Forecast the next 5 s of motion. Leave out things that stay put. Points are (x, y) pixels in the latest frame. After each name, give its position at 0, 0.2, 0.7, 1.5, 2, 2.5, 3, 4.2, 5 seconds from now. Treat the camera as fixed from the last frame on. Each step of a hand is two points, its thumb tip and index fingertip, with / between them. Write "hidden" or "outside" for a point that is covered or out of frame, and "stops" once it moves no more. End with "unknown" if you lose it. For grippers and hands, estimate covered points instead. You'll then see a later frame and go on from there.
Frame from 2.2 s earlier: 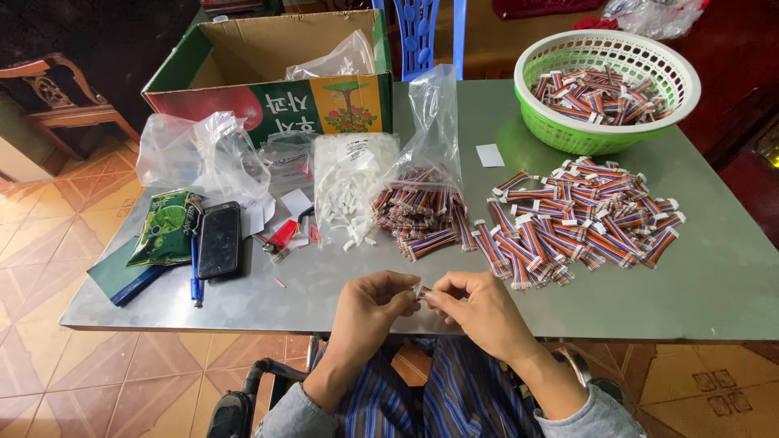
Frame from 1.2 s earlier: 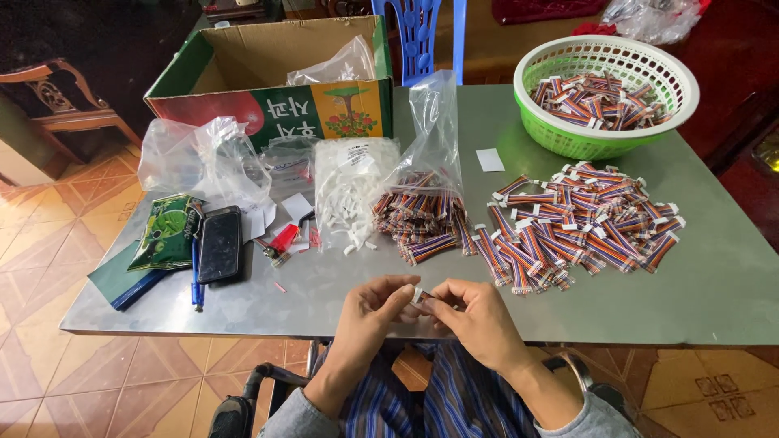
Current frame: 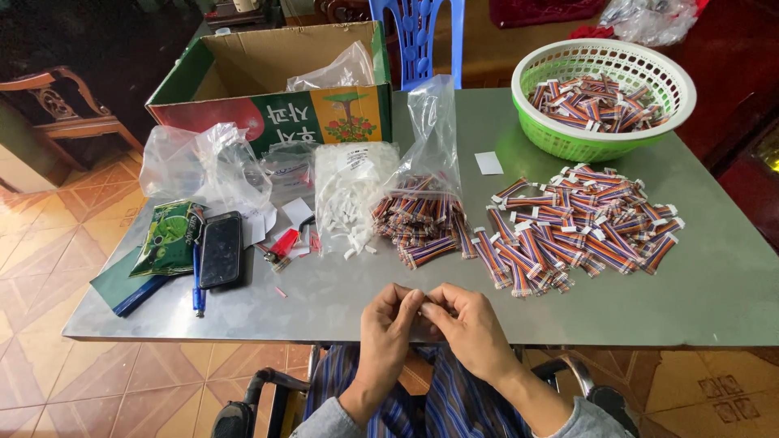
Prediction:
striped ribbon cable: hidden hidden hidden (435, 273) (435, 286) (436, 304) (429, 332) (441, 293) (438, 296)
left hand: (419, 292)/(421, 309) (418, 289)/(417, 307) (418, 267)/(414, 251) (433, 298)/(419, 281) (431, 310)/(414, 283) (436, 329)/(422, 295) (426, 304)/(420, 308) (355, 258)/(351, 259) (412, 286)/(420, 276)
right hand: (420, 302)/(425, 321) (420, 303)/(422, 320) (497, 258)/(506, 262) (428, 290)/(426, 300) (423, 297)/(428, 306) (427, 295)/(433, 303) (414, 315)/(422, 327) (435, 293)/(443, 311) (430, 298)/(429, 308)

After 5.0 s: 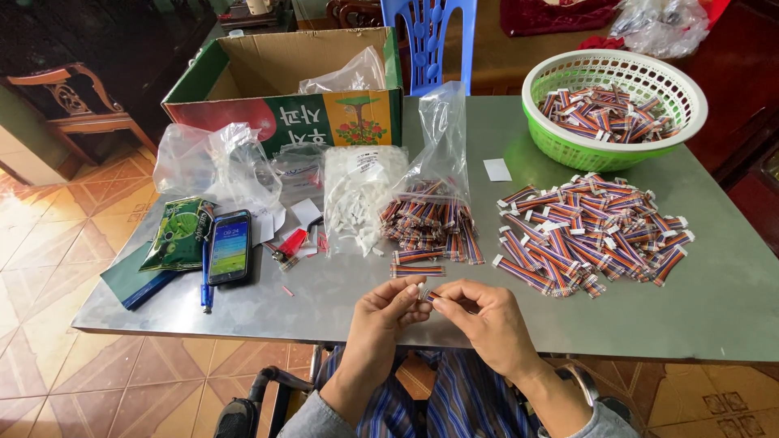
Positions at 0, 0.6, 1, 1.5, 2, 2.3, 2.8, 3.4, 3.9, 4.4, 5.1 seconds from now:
striped ribbon cable: (443, 299) (444, 302) (446, 305) (445, 304) (442, 302) (442, 305) (443, 302) (434, 304) (433, 303) (429, 303) (493, 264)
small white connector: (421, 288) (428, 298) (431, 304) (430, 303) (429, 302) (430, 305) (431, 302) (427, 303) hidden hidden (479, 255)
left hand: (417, 289)/(424, 279) (423, 296)/(431, 288) (426, 306)/(434, 292) (428, 305)/(433, 295) (426, 304)/(432, 293) (427, 308)/(435, 294) (429, 305)/(435, 293) (424, 295)/(424, 311) (420, 292)/(419, 309) (422, 293)/(421, 310) (400, 290)/(412, 271)
right hand: (435, 301)/(434, 311) (439, 302)/(441, 321) (439, 306)/(443, 321) (443, 306)/(446, 319) (436, 303)/(439, 321) (436, 311)/(440, 326) (434, 308)/(433, 319) (431, 303)/(431, 316) (425, 309)/(432, 317) (425, 306)/(427, 322) (485, 264)/(481, 270)

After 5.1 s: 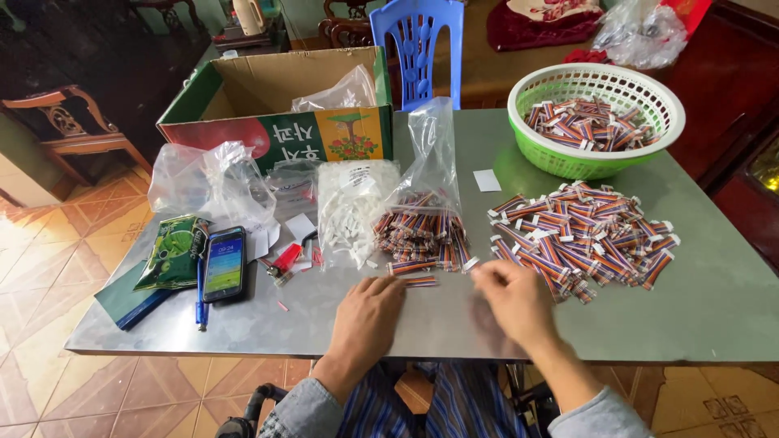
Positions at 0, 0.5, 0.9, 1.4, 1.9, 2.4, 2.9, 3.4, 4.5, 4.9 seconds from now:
striped ribbon cable: (415, 282) (409, 269) (427, 292) (431, 320) (427, 348) (421, 315) (439, 303) (436, 310) (437, 315) (434, 319)
small white connector: hidden hidden hidden hidden hidden hidden (361, 268) (407, 306) (419, 312) (421, 318)
left hand: (394, 302)/(405, 282) (379, 302)/(400, 268) (416, 319)/(404, 286) (420, 345)/(412, 300) (421, 319)/(418, 324) (413, 303)/(411, 320) (370, 266)/(372, 268) (408, 308)/(405, 288) (415, 307)/(420, 302) (420, 322)/(422, 310)
right hand: (477, 273)/(473, 280) (454, 293)/(451, 298) (416, 315)/(416, 318) (423, 313)/(425, 319) (410, 333)/(418, 344) (416, 314)/(412, 327) (432, 304)/(432, 315) (428, 309)/(432, 325) (431, 316)/(438, 330) (431, 321)/(436, 338)

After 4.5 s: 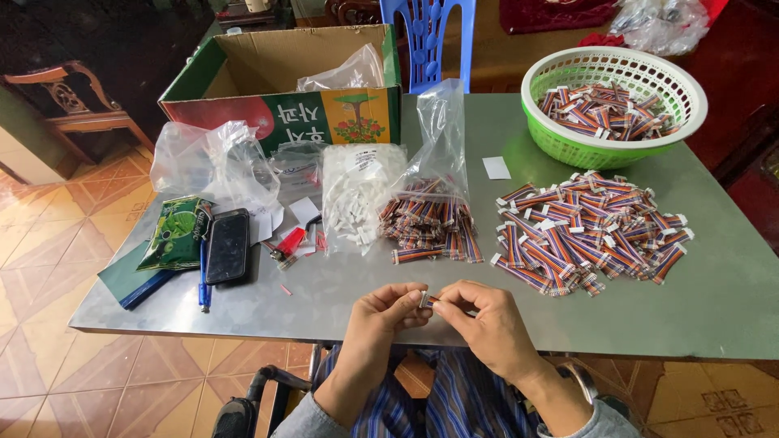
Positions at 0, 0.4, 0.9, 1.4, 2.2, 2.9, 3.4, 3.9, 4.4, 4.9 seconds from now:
striped ribbon cable: (443, 303) (440, 307) (438, 307) (439, 304) (431, 306) (431, 303) (428, 300) (423, 306) (426, 303) (432, 303)
left hand: (420, 294)/(425, 289) (424, 309)/(427, 297) (423, 308)/(430, 300) (424, 305)/(430, 297) (421, 296)/(423, 309) (419, 290)/(416, 312) (416, 286)/(413, 307) (416, 290)/(413, 312) (417, 287)/(415, 308) (423, 293)/(419, 311)
right hand: (437, 304)/(443, 318) (436, 309)/(441, 326) (433, 307)/(438, 326) (434, 311)/(438, 325) (426, 307)/(428, 318) stops

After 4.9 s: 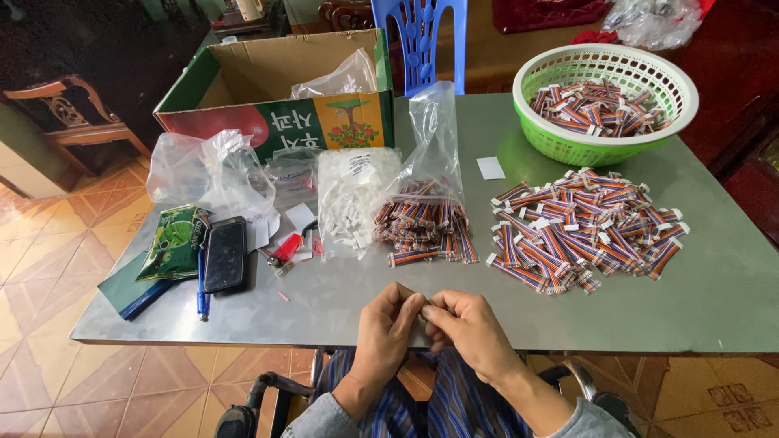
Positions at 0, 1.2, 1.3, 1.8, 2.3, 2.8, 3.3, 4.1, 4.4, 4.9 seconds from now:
striped ribbon cable: (414, 258) (433, 288) (434, 290) (434, 320) (432, 337) (424, 303) (436, 292) (435, 291) (436, 291) (463, 293)
small white connector: hidden hidden hidden hidden hidden hidden hidden hidden (399, 280) (439, 320)
left hand: (419, 296)/(416, 314) (431, 314)/(414, 273) (432, 322)/(415, 273) (426, 314)/(428, 303) (428, 308)/(425, 311) (418, 291)/(414, 308) (355, 230)/(350, 215) (360, 228)/(356, 236) (373, 246)/(367, 252) (437, 321)/(430, 303)
right hand: (422, 306)/(428, 325) (423, 310)/(421, 308) (422, 311)/(422, 313) (424, 311)/(430, 323) (417, 318)/(431, 332) (421, 302)/(419, 317) (434, 295)/(437, 307) (433, 294)/(437, 307) (434, 295)/(434, 303) (450, 284)/(449, 286)

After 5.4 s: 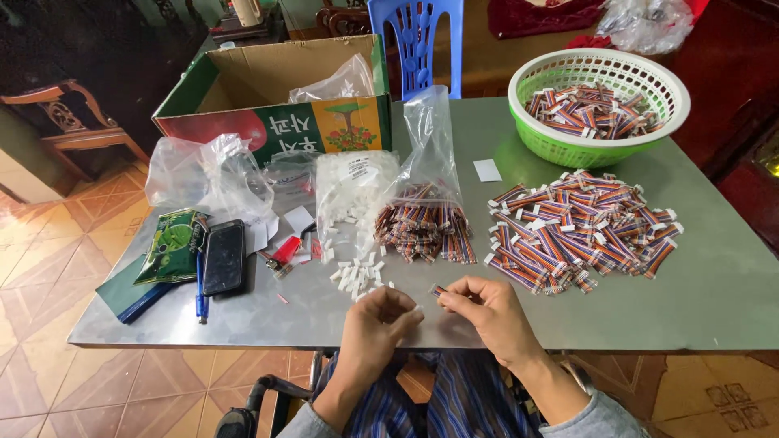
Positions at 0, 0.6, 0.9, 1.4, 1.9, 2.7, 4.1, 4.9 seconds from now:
striped ribbon cable: (447, 296) (441, 307) (441, 307) (442, 308) (437, 309) (433, 310) (426, 306) hidden
left hand: (423, 313)/(413, 313) (411, 296)/(418, 289) (412, 298)/(419, 291) (413, 298)/(419, 294) (417, 309)/(424, 299) (415, 309)/(422, 302) (415, 298)/(419, 312) (418, 297)/(416, 316)
right hand: (441, 295)/(440, 307) (429, 309)/(427, 318) (430, 309)/(427, 317) (430, 309)/(430, 318) (434, 311)/(439, 326) (427, 316)/(428, 328) (424, 306)/(428, 320) (424, 310)/(434, 330)

